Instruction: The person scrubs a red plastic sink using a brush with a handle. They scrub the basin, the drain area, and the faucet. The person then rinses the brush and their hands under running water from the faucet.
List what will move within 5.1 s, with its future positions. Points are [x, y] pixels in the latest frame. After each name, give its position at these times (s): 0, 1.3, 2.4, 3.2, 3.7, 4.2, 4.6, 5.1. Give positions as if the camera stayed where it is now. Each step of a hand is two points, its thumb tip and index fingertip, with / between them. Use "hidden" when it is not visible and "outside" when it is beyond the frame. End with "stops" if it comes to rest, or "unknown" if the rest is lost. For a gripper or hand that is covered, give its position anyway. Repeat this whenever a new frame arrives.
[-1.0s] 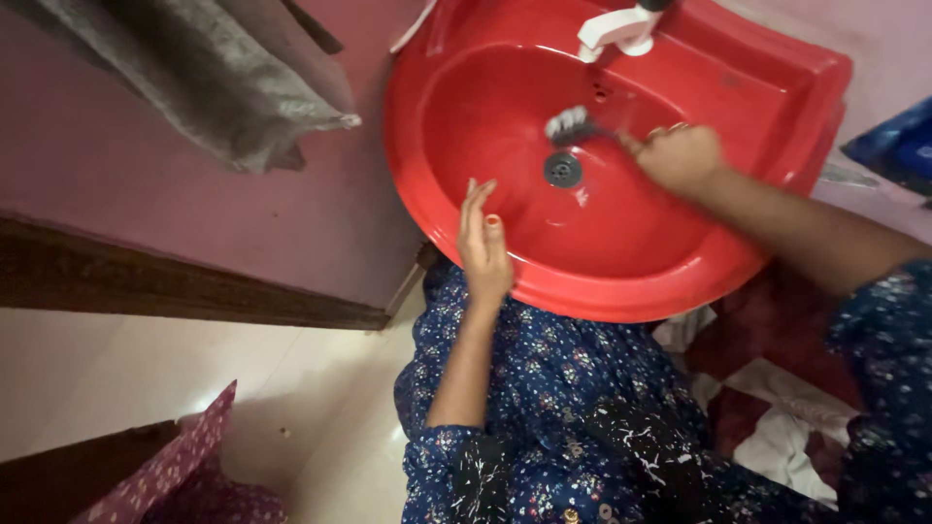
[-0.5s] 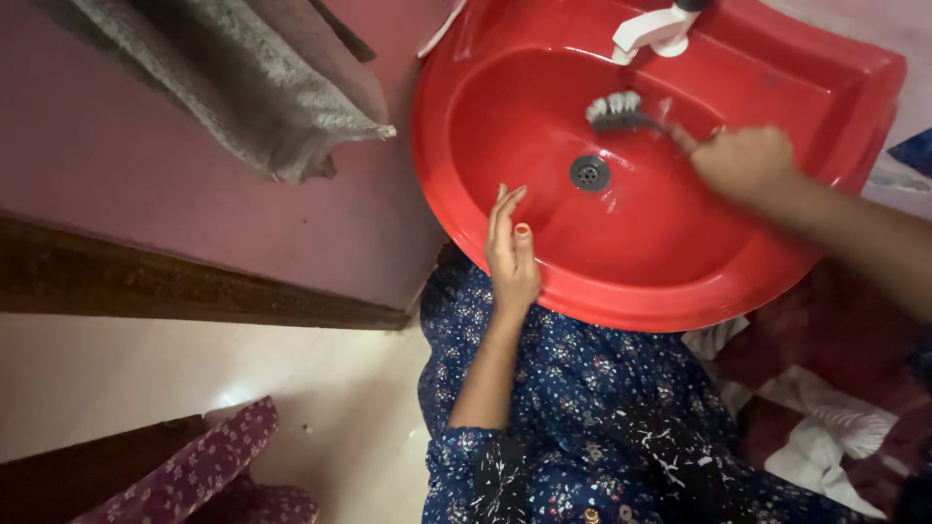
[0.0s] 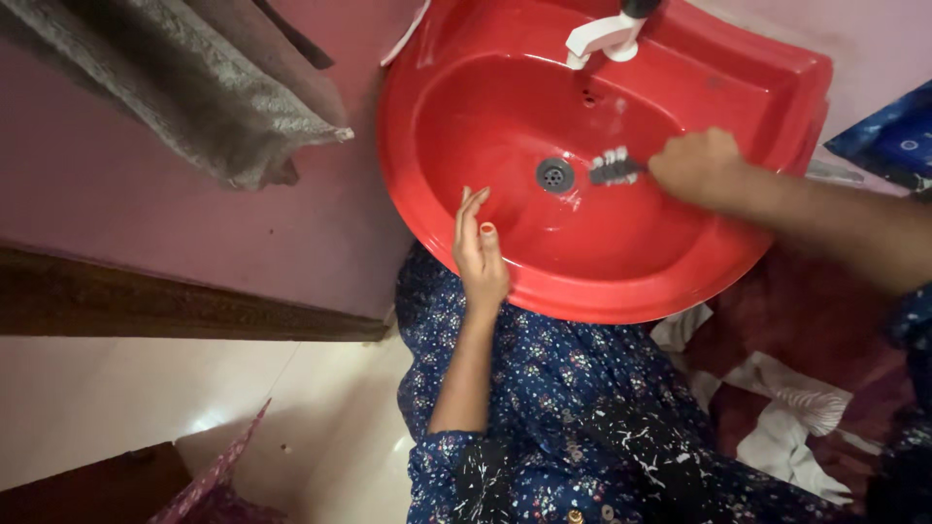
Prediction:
grey scrub brush with white bristles: [635, 170] [585, 218] [516, 193] stops
black faucet knob: [642, 6] [642, 6] outside outside stops
left hand: [488, 222]/[486, 192] [541, 224]/[516, 183] [474, 209]/[452, 183] [528, 122]/[544, 120] [521, 61]/[539, 70] [511, 119]/[568, 120] [566, 145]/[603, 164] [521, 99]/[577, 87]
right hand: [664, 178]/[672, 180] [595, 229]/[592, 203] [630, 17]/[618, 8] [493, 40]/[483, 50] [552, 57]/[548, 69] [456, 46]/[479, 68] [459, 62]/[480, 76] [440, 22]/[465, 36]

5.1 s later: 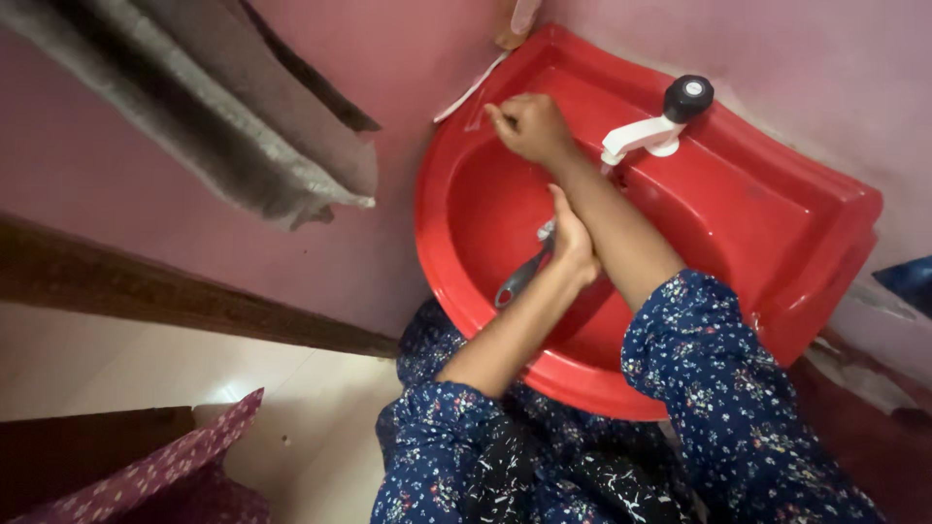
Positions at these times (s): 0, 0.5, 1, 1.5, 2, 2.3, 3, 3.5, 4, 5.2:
left hand: [551, 185]/[607, 181] [554, 163]/[593, 167] [605, 145]/[626, 161] [604, 180]/[604, 186] [566, 203]/[564, 196] [521, 239]/[516, 227] [607, 174]/[600, 149] [502, 142]/[503, 124] [447, 109]/[436, 117] [463, 119]/[444, 117]
right hand: [488, 108]/[508, 122] [472, 115]/[496, 120] [476, 80]/[499, 90] [509, 109]/[525, 126] [582, 169]/[579, 171] [592, 170]/[592, 182] [603, 179]/[598, 185] [696, 97]/[686, 86] [671, 75]/[700, 101] [666, 72]/[693, 97]

